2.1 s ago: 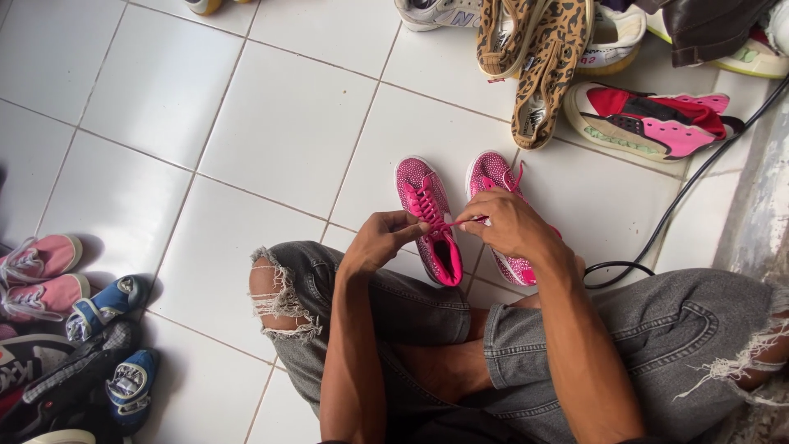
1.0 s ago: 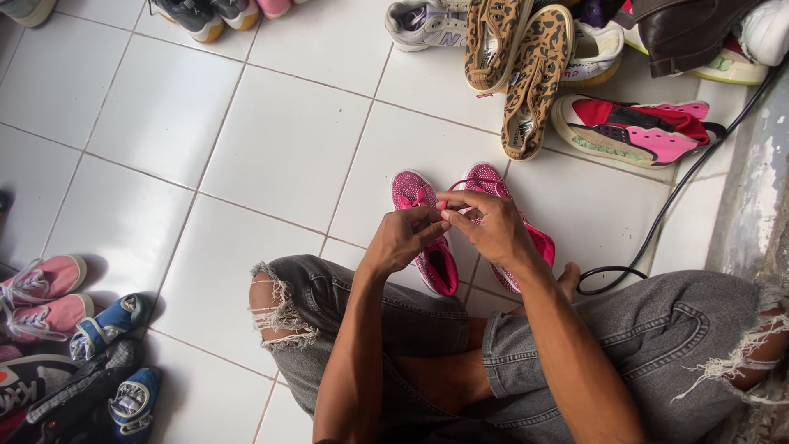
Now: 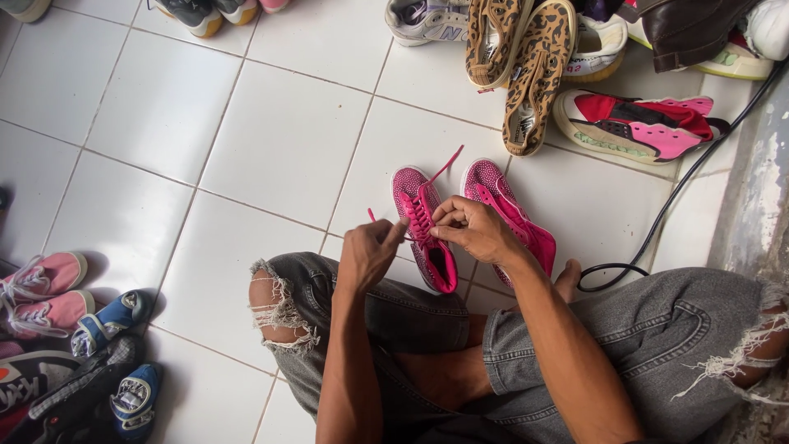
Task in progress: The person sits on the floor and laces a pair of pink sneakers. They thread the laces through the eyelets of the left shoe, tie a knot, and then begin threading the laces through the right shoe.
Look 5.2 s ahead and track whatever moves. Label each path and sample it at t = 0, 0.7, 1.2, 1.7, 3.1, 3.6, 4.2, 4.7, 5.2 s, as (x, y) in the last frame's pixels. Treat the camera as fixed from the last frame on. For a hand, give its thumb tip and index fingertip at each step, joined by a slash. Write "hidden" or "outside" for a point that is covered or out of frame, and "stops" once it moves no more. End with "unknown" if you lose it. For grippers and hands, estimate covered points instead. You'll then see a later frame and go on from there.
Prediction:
left hand: (409, 220)/(401, 247) (426, 230)/(423, 230) (429, 228)/(427, 225) (427, 232)/(426, 239) (411, 232)/(412, 214) (410, 233)/(411, 216) (408, 233)/(410, 216) (407, 234)/(410, 218) (406, 232)/(405, 211)
right hand: (435, 233)/(434, 219) (434, 242)/(431, 229) (437, 234)/(444, 223) (436, 239)/(435, 234) (442, 259)/(470, 263) (453, 264)/(446, 251) (448, 238)/(460, 247) (450, 241)/(454, 250) (428, 235)/(445, 253)

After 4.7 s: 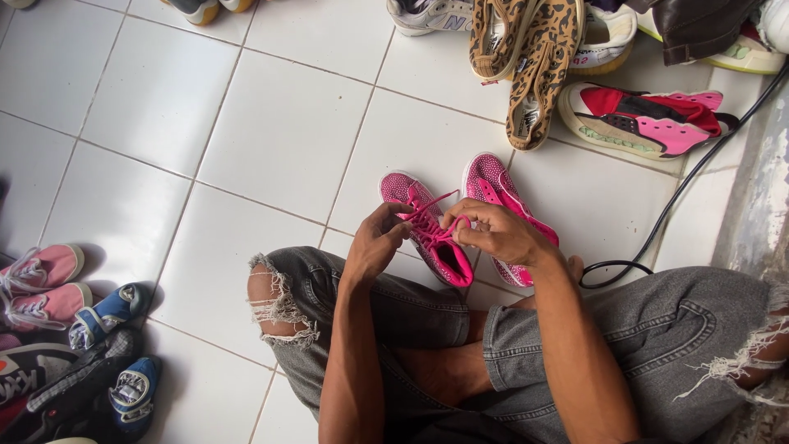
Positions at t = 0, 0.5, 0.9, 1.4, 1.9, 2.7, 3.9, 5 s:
left hand: (409, 229)/(413, 212) (408, 227)/(407, 205) (399, 213)/(399, 238) (411, 221)/(410, 224) (438, 230)/(433, 230) (435, 241)/(433, 234) (419, 231)/(420, 224) (416, 221)/(420, 211)
right hand: (454, 236)/(457, 245) (431, 230)/(448, 249) (445, 249)/(452, 211) (435, 236)/(438, 237) (433, 238)/(445, 232) (438, 237)/(443, 232) (443, 243)/(452, 243) (443, 261)/(441, 243)

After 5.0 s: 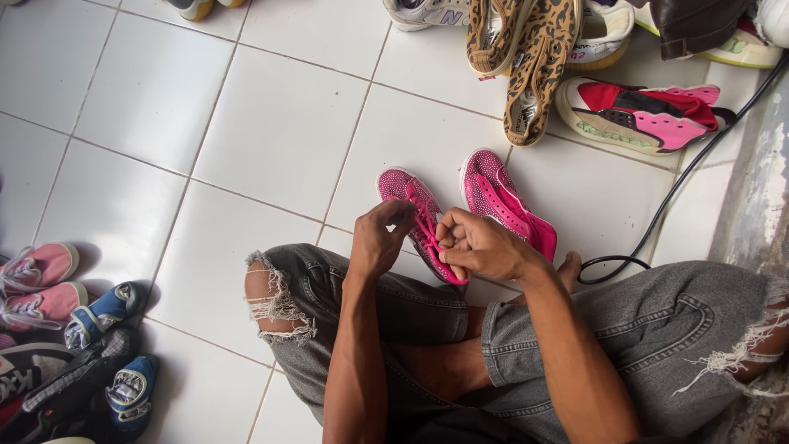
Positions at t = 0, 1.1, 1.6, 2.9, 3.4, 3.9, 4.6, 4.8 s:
pink dotted sneaker: (422, 226) (420, 220) (418, 220) (426, 225) (425, 227) (385, 173) (371, 164) (365, 154)
pink dotted sneaker: (508, 211) (508, 211) (508, 211) (508, 211) (508, 211) (505, 218) (482, 203) (472, 202)
pink shoelace: (423, 221) (426, 224) (421, 224) (441, 219) (383, 140) stops
left hand: (414, 219)/(418, 208) (413, 205)/(410, 219) (416, 204)/(413, 219) (439, 235)/(442, 230) (446, 260)/(424, 226) (375, 197)/(373, 178) (409, 209)/(399, 197) (413, 208)/(401, 188)
right hand: (441, 258)/(439, 241) (436, 288)/(445, 290) (414, 276)/(447, 289) (445, 212)/(443, 206) (471, 196)/(468, 197) (535, 239)/(540, 241) (512, 218)/(514, 237) (503, 218)/(502, 236)

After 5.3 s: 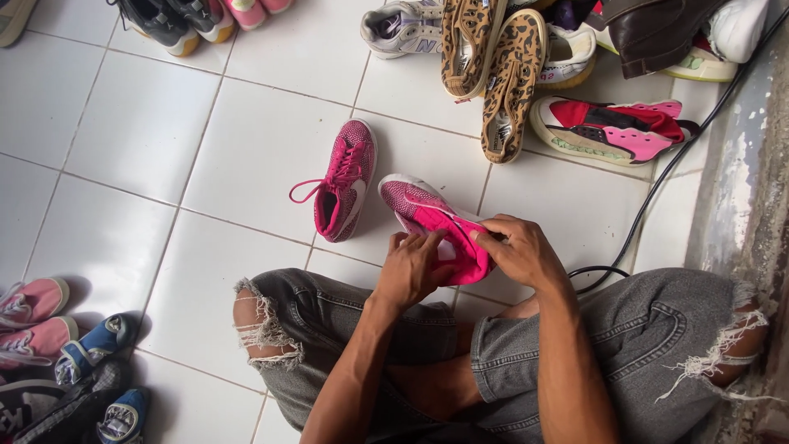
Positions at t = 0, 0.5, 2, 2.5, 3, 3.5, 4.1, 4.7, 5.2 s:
pink dotted sneaker: (438, 228) (445, 236) (459, 214) stops
pink shoelace: hidden hidden (549, 261) (482, 275) (418, 245) (426, 234) (410, 240) (399, 233) (396, 229)
left hand: (453, 268)/(447, 235) (449, 254)/(457, 231) (436, 246)/(448, 228) (451, 249)/(459, 226) (366, 212)/(375, 224) (367, 207)/(374, 222) (332, 203)/(342, 201) (435, 252)/(436, 241) (353, 219)/(349, 192)
right hand: (476, 233)/(479, 245) (477, 234)/(466, 226) (604, 240)/(570, 280) (458, 243)/(469, 263) (465, 244)/(460, 244) (490, 220)/(485, 222) (481, 248)/(473, 244) (452, 251)/(445, 251) (459, 256)/(456, 261)

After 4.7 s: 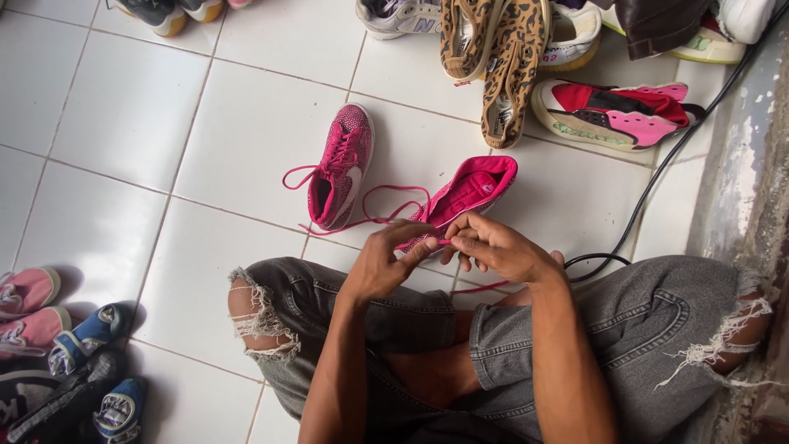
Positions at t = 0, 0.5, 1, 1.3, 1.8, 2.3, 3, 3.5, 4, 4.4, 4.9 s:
pink shoelace: (401, 222) (397, 218) (395, 225) (388, 219) (387, 210) stops
left hand: (438, 242)/(439, 230) (353, 208)/(348, 180) (367, 215)/(371, 211) (437, 248)/(441, 244) (405, 237)/(407, 235) (415, 236)/(412, 241) (421, 238)/(418, 239) (434, 246)/(432, 230) (428, 244)/(424, 229) (452, 251)/(457, 244) (439, 248)/(443, 244)
right hand: (455, 240)/(448, 240) (462, 245)/(458, 251) (461, 249)/(458, 256) (445, 244)/(444, 248) (479, 210)/(485, 215) (443, 241)/(437, 233) (439, 241)/(431, 231) (445, 245)/(437, 237) (464, 264)/(472, 265) (458, 252)/(461, 256) (454, 239)/(467, 256)

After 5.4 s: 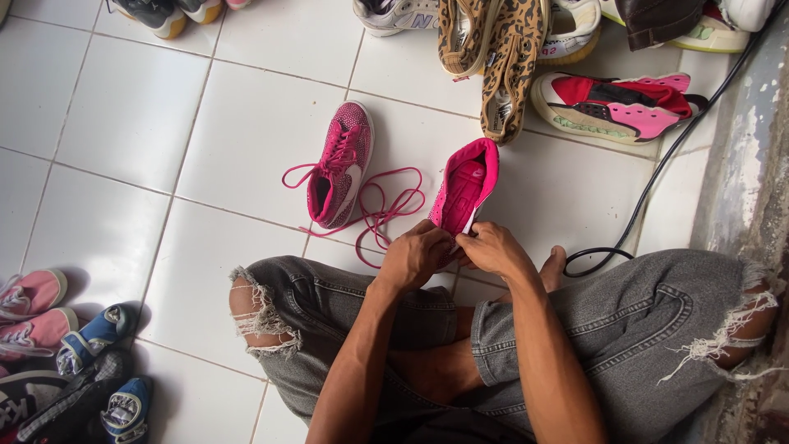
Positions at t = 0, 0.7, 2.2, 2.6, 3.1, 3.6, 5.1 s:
pink shoelace: (387, 208) (387, 209) (389, 211) (390, 211) (392, 210) (486, 268) (468, 290)
left hand: (446, 247)/(450, 243) (430, 242)/(450, 230) (434, 248)/(435, 222) stops
right hand: (463, 233)/(472, 247) (471, 266)/(487, 267) (494, 279)/(499, 287) (483, 225)/(497, 247) (454, 252)/(462, 261) (525, 285)/(528, 283) (455, 263)/(470, 270)

